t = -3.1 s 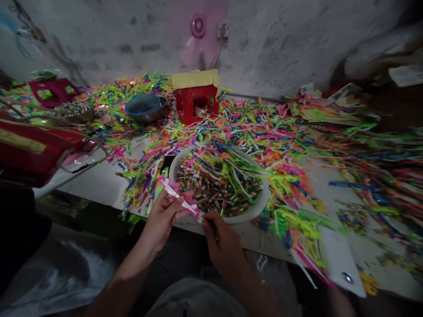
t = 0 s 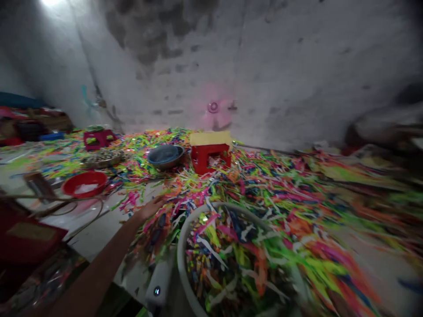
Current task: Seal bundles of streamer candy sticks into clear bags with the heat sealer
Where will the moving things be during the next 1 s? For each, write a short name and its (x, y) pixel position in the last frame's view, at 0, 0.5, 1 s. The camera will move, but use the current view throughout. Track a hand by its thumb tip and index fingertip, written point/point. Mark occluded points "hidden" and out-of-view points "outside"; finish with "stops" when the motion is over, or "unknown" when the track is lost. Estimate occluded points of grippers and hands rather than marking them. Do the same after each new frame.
white basin of streamer candy sticks: (238, 264) (231, 259) (258, 216)
left hand: (165, 202)/(166, 199) (188, 249)/(182, 228) (219, 206)/(215, 189)

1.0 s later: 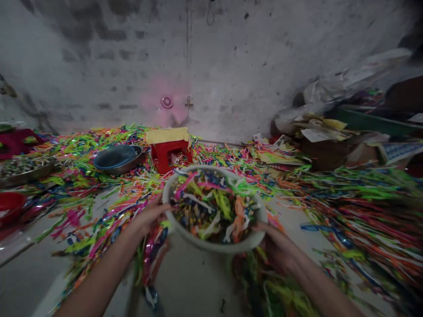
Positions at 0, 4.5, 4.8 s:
white basin of streamer candy sticks: (213, 209) (227, 184) (227, 184)
blue plastic basin: (114, 158) hidden (172, 288)
large bunch of colorful streamer candy sticks: (106, 242) (103, 258) (107, 253)
left hand: (175, 209)/(172, 191) (93, 289)/(91, 257) (94, 292)/(80, 260)

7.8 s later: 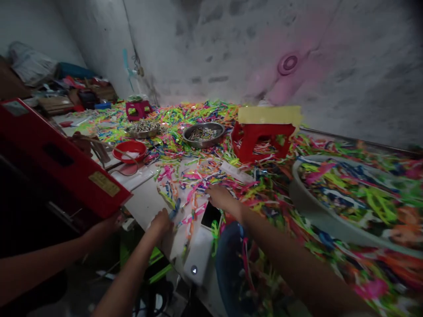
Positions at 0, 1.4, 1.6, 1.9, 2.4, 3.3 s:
large bunch of colorful streamer candy sticks: (261, 277) (261, 277) (261, 277) (261, 277) (268, 272) (282, 262)
small bunch of colorful streamer candy sticks: (177, 201) (180, 207) (186, 214) (193, 229) (191, 230) (258, 253)
left hand: (170, 224)/(166, 217) (179, 226)/(175, 218) (179, 228)/(176, 223) (184, 249)/(179, 239) (182, 251)/(180, 238) (267, 279)/(262, 249)

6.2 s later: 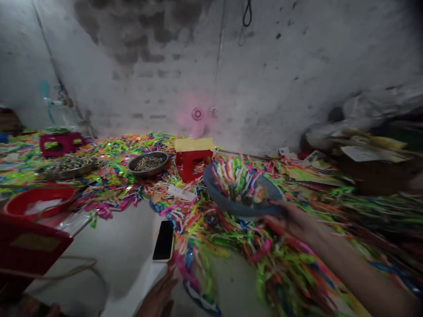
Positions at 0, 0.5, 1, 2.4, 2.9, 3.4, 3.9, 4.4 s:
white basin of streamer candy sticks: (247, 197) (247, 197) (251, 197) (243, 183) stops
blue plastic basin: (243, 189) (249, 172) (244, 162) stops
large bunch of colorful streamer candy sticks: (237, 179) (249, 164) (244, 156) stops
right hand: (268, 204)/(270, 202) (269, 176)/(268, 178) (258, 210)/(254, 209) (250, 189)/(247, 188) (251, 191)/(246, 193) (247, 247)/(239, 236) (255, 234)/(249, 227) (248, 237)/(247, 240)

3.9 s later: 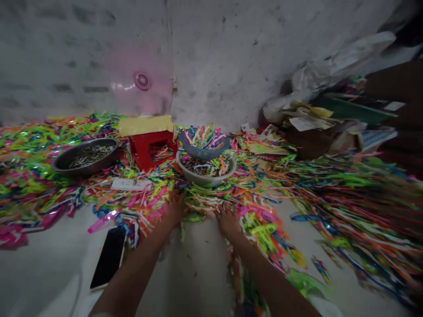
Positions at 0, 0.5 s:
left hand: (189, 208)/(185, 193) (158, 238)/(160, 222)
right hand: (219, 218)/(214, 211) (212, 224)/(211, 226)

